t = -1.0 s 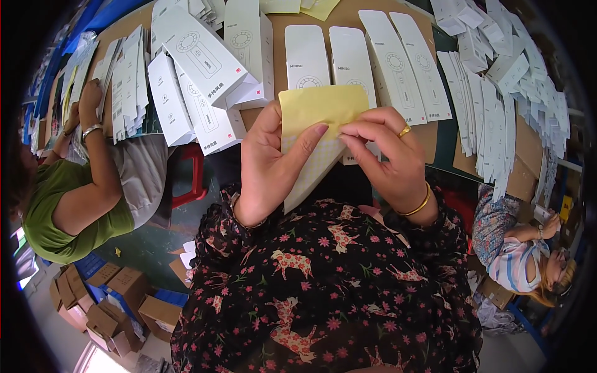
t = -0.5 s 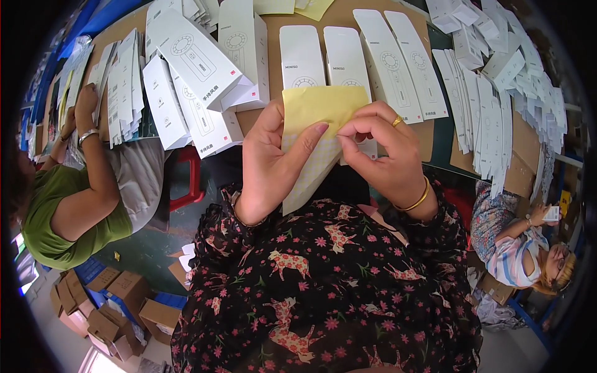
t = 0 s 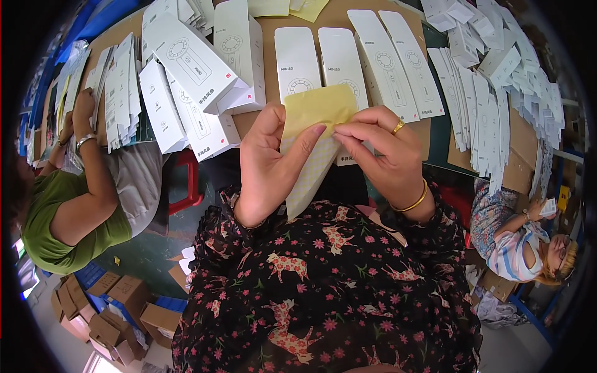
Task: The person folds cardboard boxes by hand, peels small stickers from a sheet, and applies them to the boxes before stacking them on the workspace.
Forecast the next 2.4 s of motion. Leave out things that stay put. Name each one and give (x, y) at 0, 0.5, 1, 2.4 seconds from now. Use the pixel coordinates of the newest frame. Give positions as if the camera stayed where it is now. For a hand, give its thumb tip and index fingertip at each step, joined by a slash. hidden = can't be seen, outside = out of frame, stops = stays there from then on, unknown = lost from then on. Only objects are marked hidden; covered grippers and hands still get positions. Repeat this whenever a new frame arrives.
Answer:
left hand: (319, 131)/(310, 113) (321, 127)/(311, 107) (308, 118)/(286, 80) (313, 127)/(307, 110)
right hand: (345, 137)/(347, 130) (353, 132)/(356, 126) (354, 133)/(355, 120) (343, 138)/(346, 133)

